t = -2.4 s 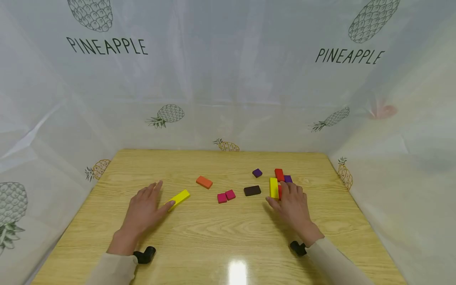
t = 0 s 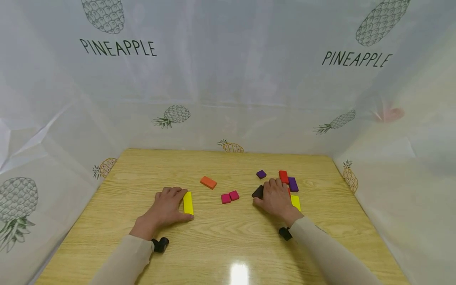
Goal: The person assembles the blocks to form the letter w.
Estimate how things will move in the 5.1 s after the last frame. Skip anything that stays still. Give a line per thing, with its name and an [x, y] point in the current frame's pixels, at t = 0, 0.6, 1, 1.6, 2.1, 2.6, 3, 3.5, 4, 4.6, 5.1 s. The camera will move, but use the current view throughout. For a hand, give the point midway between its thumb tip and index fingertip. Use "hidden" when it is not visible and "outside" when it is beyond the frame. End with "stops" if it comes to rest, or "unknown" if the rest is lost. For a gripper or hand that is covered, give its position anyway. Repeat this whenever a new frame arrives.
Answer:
black block: [259, 192] [258, 192] [258, 192] [258, 192] [259, 191] [244, 179] [216, 176] [198, 180] [190, 184] [188, 186] [188, 188]
right hand: [263, 196] [263, 196] [263, 196] [263, 196] [264, 197] [249, 183] [219, 179] [200, 182] [192, 186] [189, 188] [189, 188]

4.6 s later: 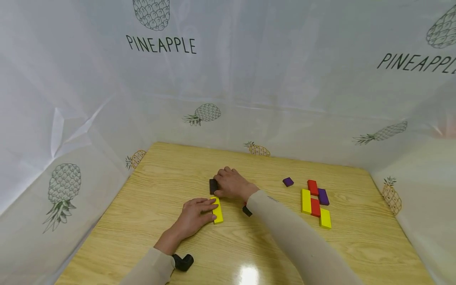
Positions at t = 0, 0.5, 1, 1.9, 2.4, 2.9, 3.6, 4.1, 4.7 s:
pink square block: [250, 203] [250, 203] [250, 203] [250, 203] [250, 203] [250, 203] [251, 202] [261, 201] [250, 209]
pink square block: [259, 201] [259, 201] [259, 201] [259, 201] [259, 201] [259, 201] [265, 201] [269, 201] [270, 201]
right hand: [214, 187] [214, 188] [214, 190] [233, 185] [252, 187] [257, 198] [254, 206] [265, 203] [255, 213]

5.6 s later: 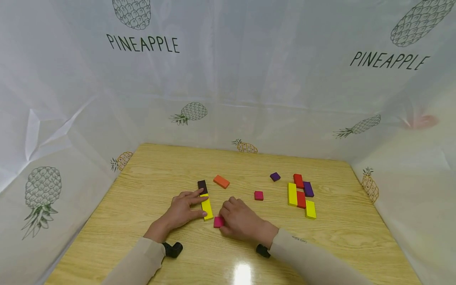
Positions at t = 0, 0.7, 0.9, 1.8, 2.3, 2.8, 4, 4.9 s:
orange block: [222, 181] [222, 181] [222, 181] [222, 181] [222, 182] [224, 183] [225, 188] [227, 189]
right hand: [222, 226] [221, 226] [221, 225] [229, 200] [228, 192] [231, 193] [227, 189] [231, 191]

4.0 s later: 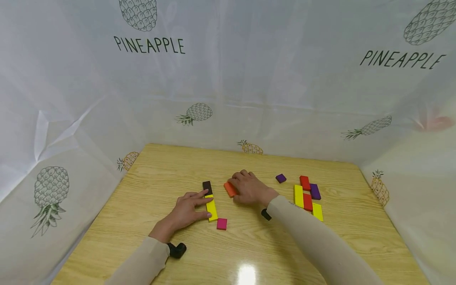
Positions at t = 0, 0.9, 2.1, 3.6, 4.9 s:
orange block: [230, 189] [232, 190] [236, 199] [233, 212] [234, 212]
right hand: [231, 190] [236, 192] [242, 203] [239, 217] [239, 218]

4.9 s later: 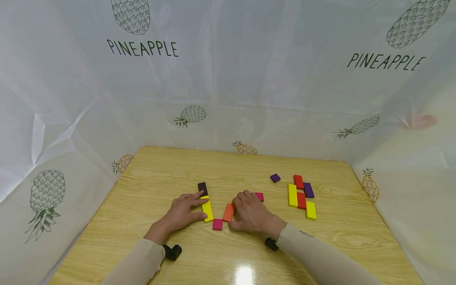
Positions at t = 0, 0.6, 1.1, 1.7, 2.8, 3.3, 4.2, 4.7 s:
short yellow block: [311, 210] [311, 210] [311, 210] hidden [312, 209] [314, 204] [282, 190] [255, 187]
right hand: [234, 218] [240, 209] [264, 200] [303, 206] [316, 214] [321, 209] [288, 194] [259, 190]

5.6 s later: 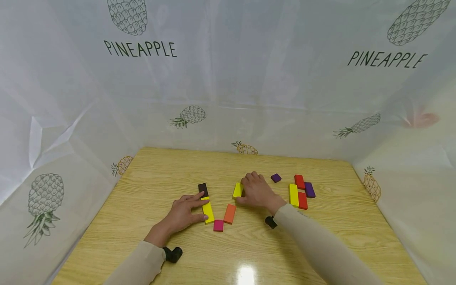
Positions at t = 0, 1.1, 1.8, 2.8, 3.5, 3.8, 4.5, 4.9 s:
left hand: [208, 211] [208, 211] [208, 211] [208, 211] [208, 211] [208, 212] [220, 204] [237, 207]
right hand: [241, 195] [241, 194] [239, 197] [238, 199] [240, 197] [242, 197] [256, 195] [263, 196]

